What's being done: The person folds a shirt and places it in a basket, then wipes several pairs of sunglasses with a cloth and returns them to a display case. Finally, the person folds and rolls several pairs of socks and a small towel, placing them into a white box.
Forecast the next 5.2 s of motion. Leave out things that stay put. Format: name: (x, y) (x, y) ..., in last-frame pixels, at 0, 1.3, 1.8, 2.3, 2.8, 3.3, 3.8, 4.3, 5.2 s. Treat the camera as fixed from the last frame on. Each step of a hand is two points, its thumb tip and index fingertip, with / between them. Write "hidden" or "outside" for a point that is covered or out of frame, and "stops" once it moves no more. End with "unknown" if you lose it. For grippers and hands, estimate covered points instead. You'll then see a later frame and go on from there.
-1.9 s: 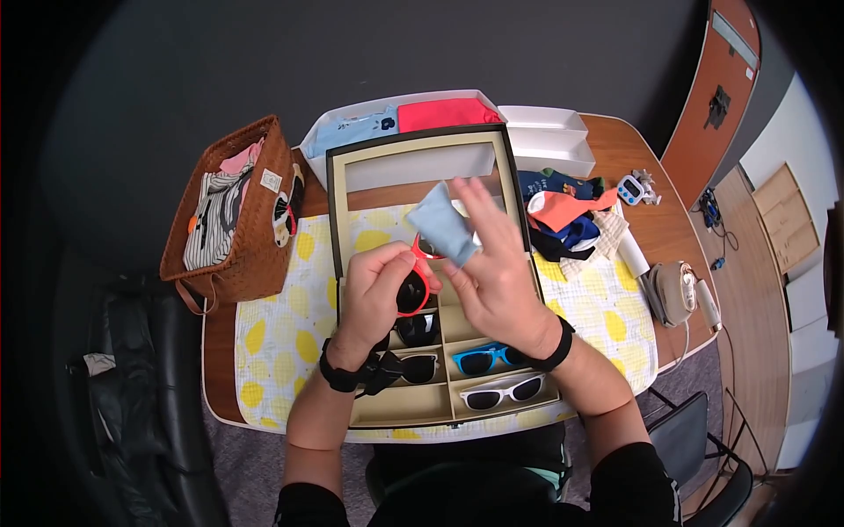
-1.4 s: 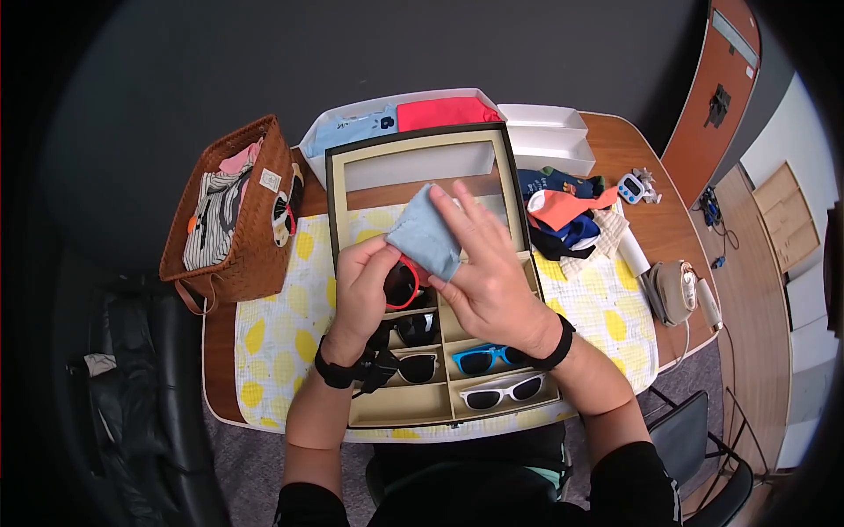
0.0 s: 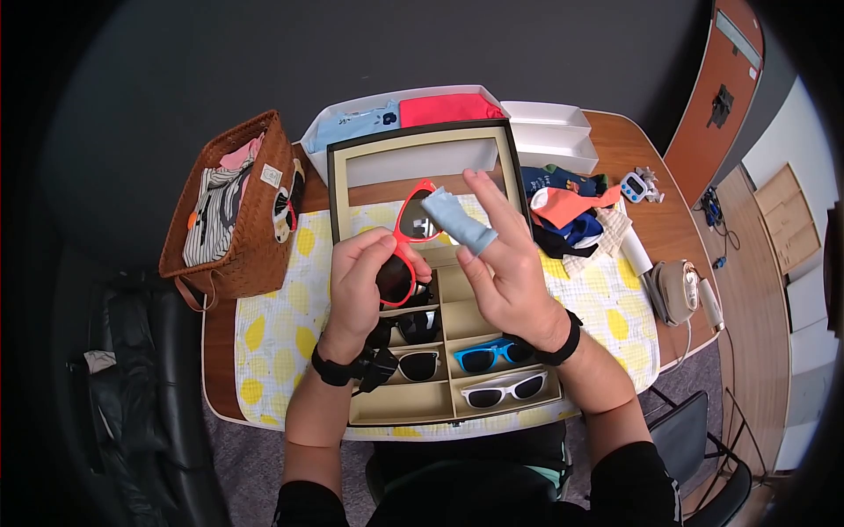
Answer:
red sunglasses: (404, 242) (381, 189) (405, 199) (407, 203) (410, 198) (421, 202) (385, 194) (427, 204) (406, 199)
light blue cleaning cloth: (458, 220) (496, 224) (436, 248) (452, 237) (443, 252) (448, 247) (446, 250) (450, 244) (433, 253)
left hand: (389, 236)/(414, 261) (412, 247)/(394, 178) (433, 264)/(417, 199) (424, 269)/(416, 197) (434, 264)/(418, 194) (436, 269)/(423, 197) (420, 253)/(396, 186) (444, 285)/(441, 218) (436, 261)/(416, 192)
right hand: (464, 253)/(452, 223) (504, 208)/(497, 229) (444, 293)/(432, 264) (454, 276)/(442, 250) (440, 299)/(433, 270) (446, 284)/(438, 253) (447, 286)/(436, 250) (452, 281)/(441, 247) (440, 291)/(432, 266)

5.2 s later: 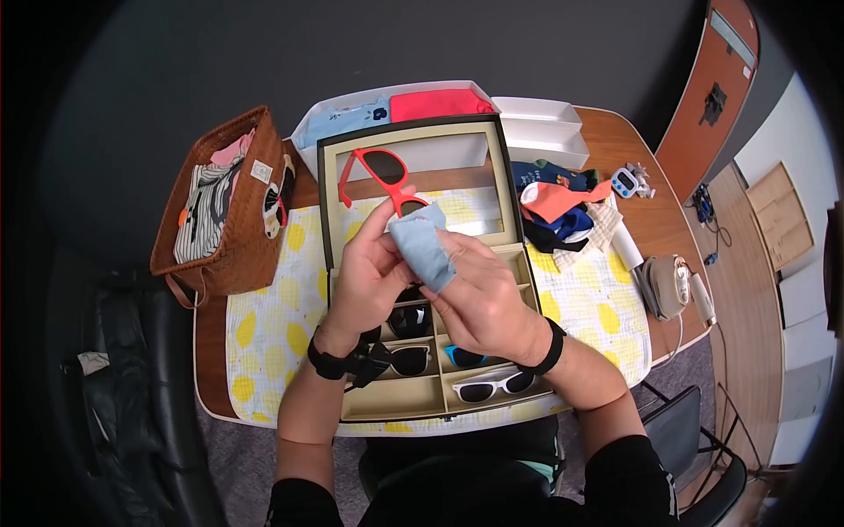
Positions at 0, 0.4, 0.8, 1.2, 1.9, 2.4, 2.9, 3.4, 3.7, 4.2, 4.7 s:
red sunglasses: (396, 192) (382, 187) (375, 184) (414, 197) (375, 185) (414, 198) (375, 185) (383, 216) (416, 255) (426, 254) (412, 238)
light blue cleaning cloth: (422, 246) (421, 250) (423, 251) (444, 233) (433, 242) (444, 232) (427, 254) (459, 243) (476, 217) (495, 225) (450, 273)
left hand: (425, 255)/(405, 185) (421, 249)/(396, 179) (414, 241)/(383, 175) (428, 273)/(419, 200) (409, 248)/(385, 179) (435, 280)/(424, 207) (416, 245)/(389, 181) (343, 207)/(387, 207) (398, 244)/(420, 270) (417, 253)/(426, 258) (404, 236)/(417, 237)
right hand: (430, 284)/(421, 259) (431, 285)/(422, 261) (429, 288)/(420, 268) (443, 268)/(435, 234) (440, 273)/(429, 239) (450, 267)/(441, 237) (438, 284)/(423, 249) (463, 224)/(457, 243) (480, 202)/(463, 220) (507, 205)/(499, 202) (457, 260)/(446, 265)

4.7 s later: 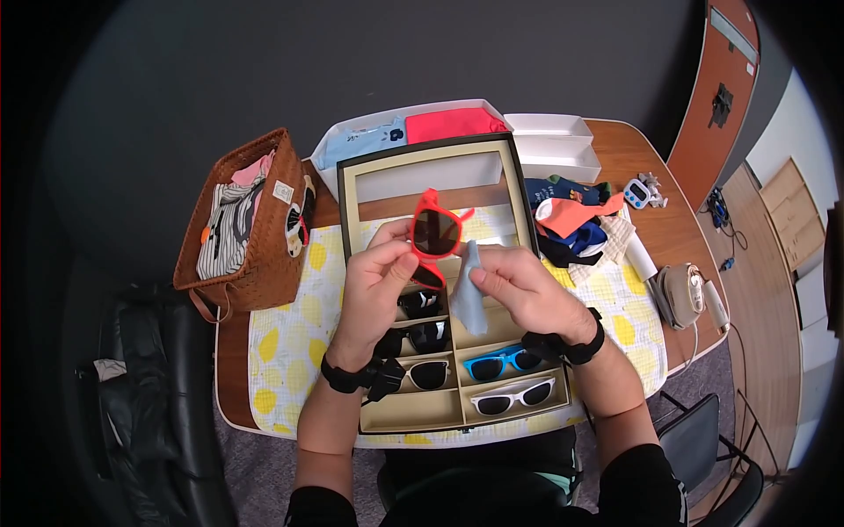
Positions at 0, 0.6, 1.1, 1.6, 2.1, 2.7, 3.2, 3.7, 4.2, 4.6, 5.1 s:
red sunglasses: (430, 257) (442, 268) (496, 293) (507, 328) (488, 330) stops
light blue cleaning cloth: (467, 290) (479, 299) (568, 205) (567, 205) (548, 226) (525, 229) (498, 253) (459, 273) (462, 269) (458, 280) (486, 256)
cream-framed sunglasses: (407, 374) (407, 374) (407, 374) (407, 374) (407, 374) (407, 373) (392, 274) (427, 275) (397, 240) (427, 279) (369, 222)
left hand: (423, 256)/(435, 256) (427, 259)/(441, 263) (485, 304)/(487, 302) (503, 336)/(497, 333) (423, 326)/(423, 318) (406, 382)/(403, 371) (396, 279)/(381, 287) (428, 275)/(427, 281) (389, 238)/(399, 238) (426, 277)/(432, 280) (361, 226)/(390, 221)
right hand: (473, 277)/(463, 282) (479, 273)/(479, 284) (573, 186)/(576, 196) (581, 183)/(574, 189) (557, 213)/(553, 210) (532, 212)/(536, 212) (499, 239)/(507, 244) (470, 277)/(486, 278) (472, 269)/(471, 264) (476, 276)/(482, 276) (491, 253)/(495, 257)

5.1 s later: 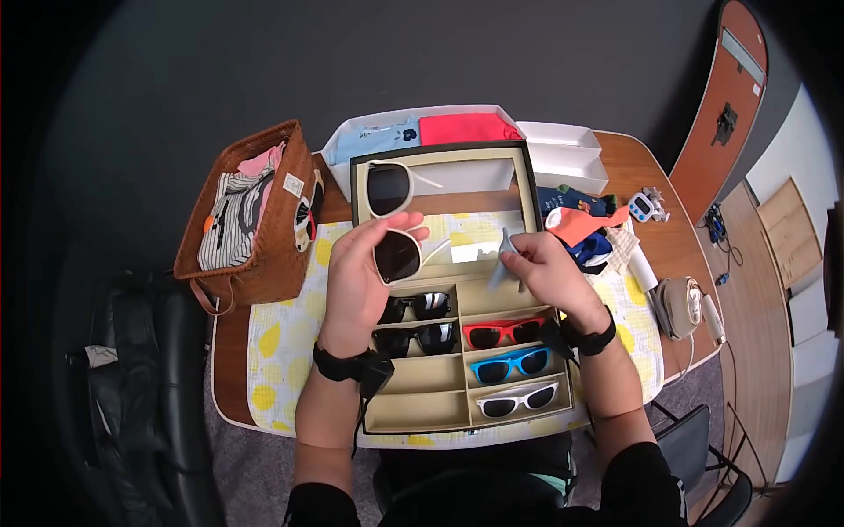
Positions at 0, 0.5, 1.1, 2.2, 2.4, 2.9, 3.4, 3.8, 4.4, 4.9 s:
light blue cleaning cloth: (501, 261) (502, 241) (483, 243) (477, 243) (485, 239) (463, 259) (482, 241) (488, 239) (463, 255) (462, 257)
cream-framed sunglasses: (390, 221) (411, 223) (445, 251) (462, 274) (468, 272) (445, 246) (463, 269) (470, 273) (448, 249) (444, 244)
left hand: (384, 224)/(412, 221) (388, 224)/(426, 226) (425, 249)/(451, 260) (456, 262)/(473, 282) (461, 268)/(476, 289) (431, 249)/(446, 264) (452, 261)/(472, 285) (462, 268)/(478, 292) (438, 256)/(457, 268) (426, 245)/(446, 257)
right hand: (507, 258)/(509, 263) (514, 227)/(508, 236) (509, 268)/(500, 252) (485, 285)/(479, 245) (487, 274)/(490, 236) (483, 294)/(469, 260) (497, 275)/(489, 240) (498, 274)/(490, 229) (476, 303)/(461, 273) (483, 290)/(466, 259)

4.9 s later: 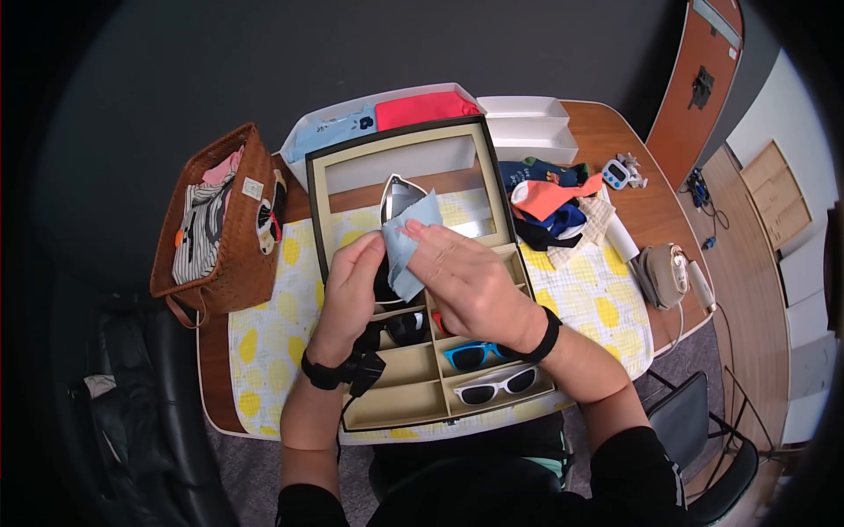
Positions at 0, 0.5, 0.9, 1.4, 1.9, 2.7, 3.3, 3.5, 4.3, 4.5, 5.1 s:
light blue cleaning cloth: (409, 244) (410, 244) (423, 231) (415, 237) (409, 247) (426, 227) (409, 247) (407, 250) (407, 255) (404, 252) (404, 263)
cream-framed sunglasses: (392, 232) (396, 234) (400, 248) (398, 248) (389, 240) (398, 225) (390, 216) (392, 217) (389, 218) (371, 213) (387, 223)
left hand: (375, 235)/(398, 245) (385, 240)/(410, 252) (391, 244)/(414, 267) (393, 248)/(418, 269) (375, 241)/(399, 245) (399, 273)/(421, 226) (433, 283)/(412, 206) (437, 283)/(410, 205) (431, 285)/(408, 205) (423, 271)/(392, 192) (429, 276)/(408, 210)
right hand: (438, 277)/(411, 246) (438, 280)/(416, 245) (446, 260)/(430, 231) (438, 272)/(420, 240) (436, 284)/(414, 250) (451, 256)/(433, 225) (436, 277)/(419, 250) (435, 281)/(417, 254) (437, 282)/(421, 254) (437, 279)/(422, 257) (433, 293)/(416, 268)

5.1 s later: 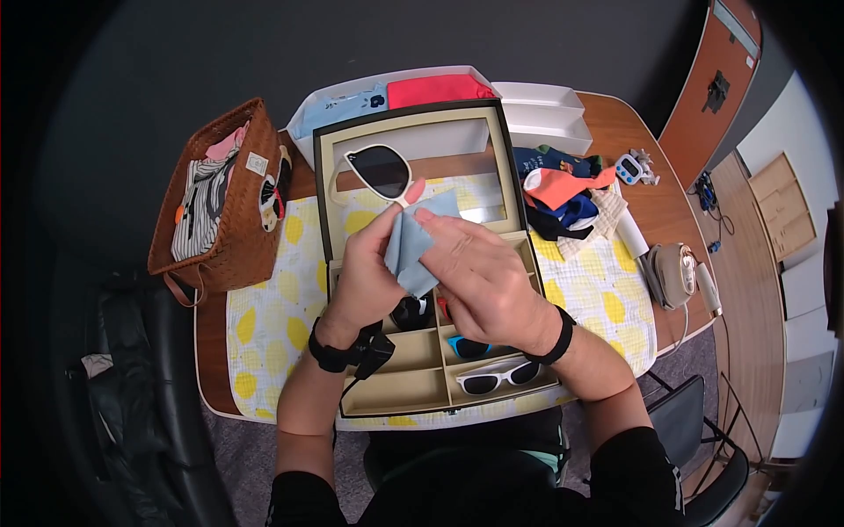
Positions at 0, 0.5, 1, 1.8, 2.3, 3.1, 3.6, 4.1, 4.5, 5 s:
light blue cleaning cloth: (415, 244) (417, 233) (413, 241) (408, 245) (424, 227) (425, 227) (495, 194) (481, 206) (464, 206) (474, 208)
cream-framed sunglasses: (398, 202) (376, 190) (402, 202) (386, 194) (396, 198) (383, 197) (396, 221) (428, 238) (432, 238) (440, 242)
left hand: (440, 259)/(420, 189) (420, 245)/(390, 163) (440, 271)/(425, 192) (421, 243)/(399, 169) (432, 257)/(416, 180) (420, 240)/(399, 172) (374, 206)/(422, 226) (422, 236)/(435, 242) (426, 235)/(429, 244) (429, 242)/(428, 245)
right hand: (444, 277)/(428, 250) (453, 263)/(436, 233) (447, 270)/(428, 240) (443, 276)/(425, 247) (447, 261)/(432, 233) (451, 260)/(431, 232) (515, 190)/(516, 193) (486, 197)/(466, 210) (475, 214)/(448, 219) (502, 198)/(475, 205)

